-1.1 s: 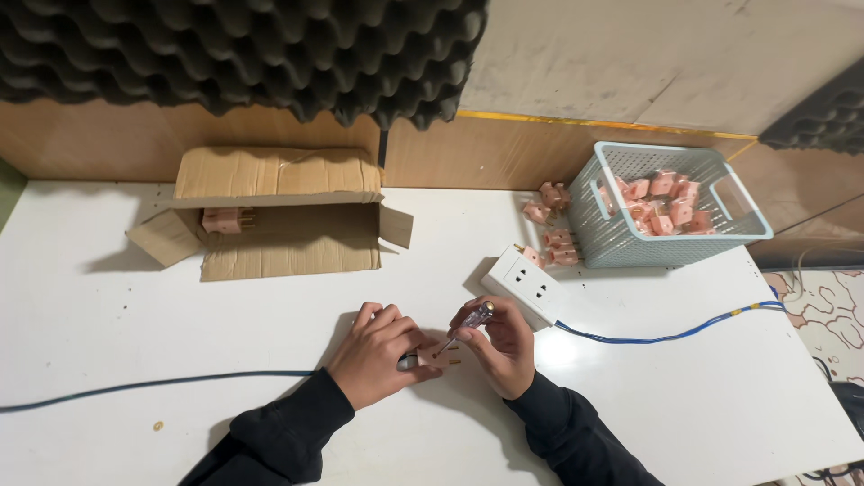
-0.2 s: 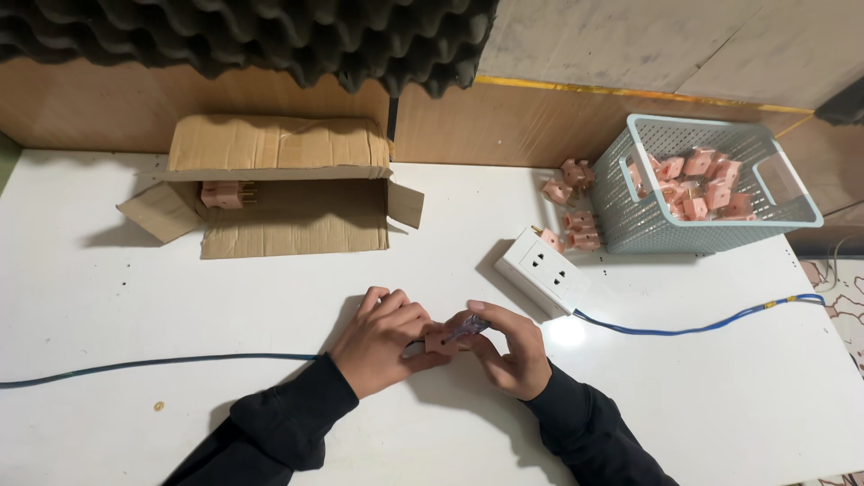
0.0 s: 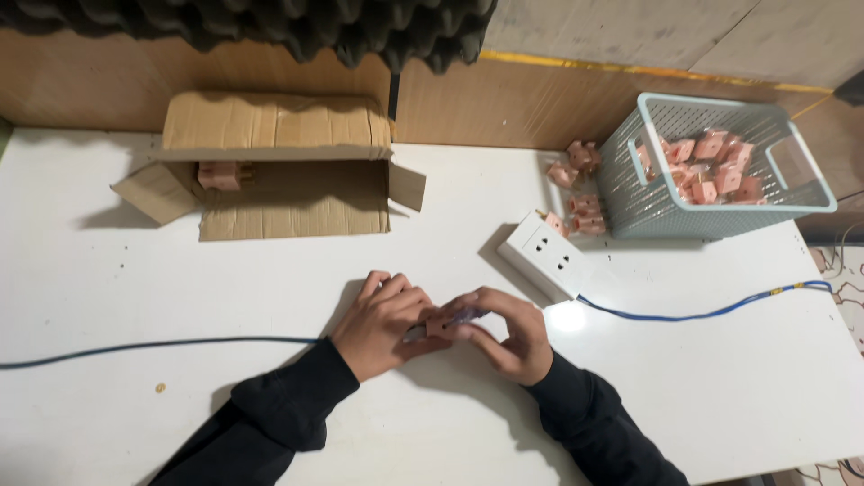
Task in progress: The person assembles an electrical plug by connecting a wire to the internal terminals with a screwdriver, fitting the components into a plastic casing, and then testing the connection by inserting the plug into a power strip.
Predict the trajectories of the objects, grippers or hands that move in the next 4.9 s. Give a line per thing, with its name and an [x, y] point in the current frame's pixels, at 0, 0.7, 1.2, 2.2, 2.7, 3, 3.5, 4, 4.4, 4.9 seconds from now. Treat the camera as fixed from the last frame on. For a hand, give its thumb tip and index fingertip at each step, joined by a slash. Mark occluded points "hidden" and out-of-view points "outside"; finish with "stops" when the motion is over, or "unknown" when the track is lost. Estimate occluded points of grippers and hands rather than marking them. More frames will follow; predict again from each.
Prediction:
pink electrical plug with dark cable: [440, 327] [441, 329] [443, 328] [444, 329] [443, 328] [444, 328] [437, 298] [405, 268] [408, 271] [401, 267]
clear-handled screwdriver: [463, 316] [468, 316] [478, 311] [477, 315] [480, 319] [481, 317] [504, 287] [481, 322] [451, 305] [465, 282]
left hand: [451, 345]/[430, 324] [450, 341]/[446, 323] [453, 346]/[445, 323] [452, 347]/[439, 324] [452, 348]/[441, 323] [450, 346]/[445, 320] [419, 302]/[433, 296] [396, 278]/[403, 259] [399, 279]/[405, 259] [401, 280]/[398, 255]
right hand: [454, 328]/[458, 298] [470, 330]/[461, 301] [499, 307]/[481, 274] [486, 318]/[472, 287] [475, 330]/[473, 289] [480, 322]/[476, 289] [517, 283]/[522, 249] [504, 311]/[495, 302] [478, 295]/[472, 291] [498, 286]/[492, 276]

